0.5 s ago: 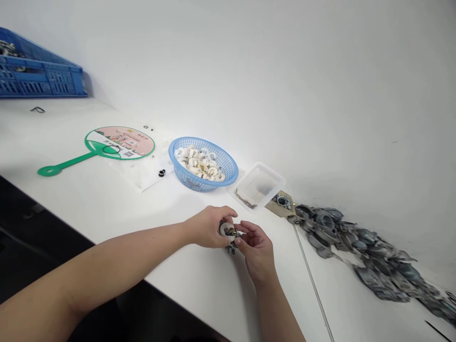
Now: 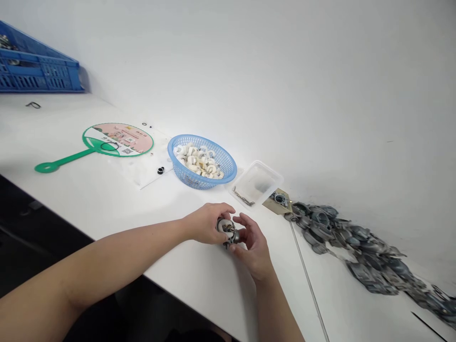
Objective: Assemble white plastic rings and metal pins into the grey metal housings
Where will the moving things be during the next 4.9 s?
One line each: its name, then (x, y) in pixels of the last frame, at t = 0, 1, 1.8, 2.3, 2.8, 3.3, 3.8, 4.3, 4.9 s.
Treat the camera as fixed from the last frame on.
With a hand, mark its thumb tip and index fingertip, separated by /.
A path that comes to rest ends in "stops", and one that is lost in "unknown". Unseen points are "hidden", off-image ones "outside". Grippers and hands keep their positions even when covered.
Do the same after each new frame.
grey metal housing with white ring: (228, 233) (229, 229) (285, 244) outside outside outside outside hidden hidden
left hand: (226, 237)/(235, 214) (227, 250)/(232, 205) (220, 208)/(216, 196) (220, 214)/(215, 202) (219, 214)/(214, 202) (218, 215)/(213, 204) (218, 209)/(217, 200) (222, 208)/(221, 199) (223, 214)/(222, 204)
right hand: (230, 244)/(239, 214) (219, 243)/(227, 218) (276, 245)/(284, 237) (397, 334)/outside (388, 331)/outside (358, 306)/outside unknown

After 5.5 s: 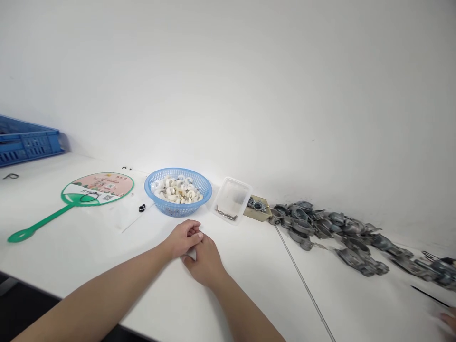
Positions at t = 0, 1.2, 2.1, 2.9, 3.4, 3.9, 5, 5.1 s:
right hand: (186, 255)/(186, 232) (186, 255)/(184, 235) (188, 247)/(186, 228) (185, 254)/(184, 236) (186, 250)/(183, 234) stops

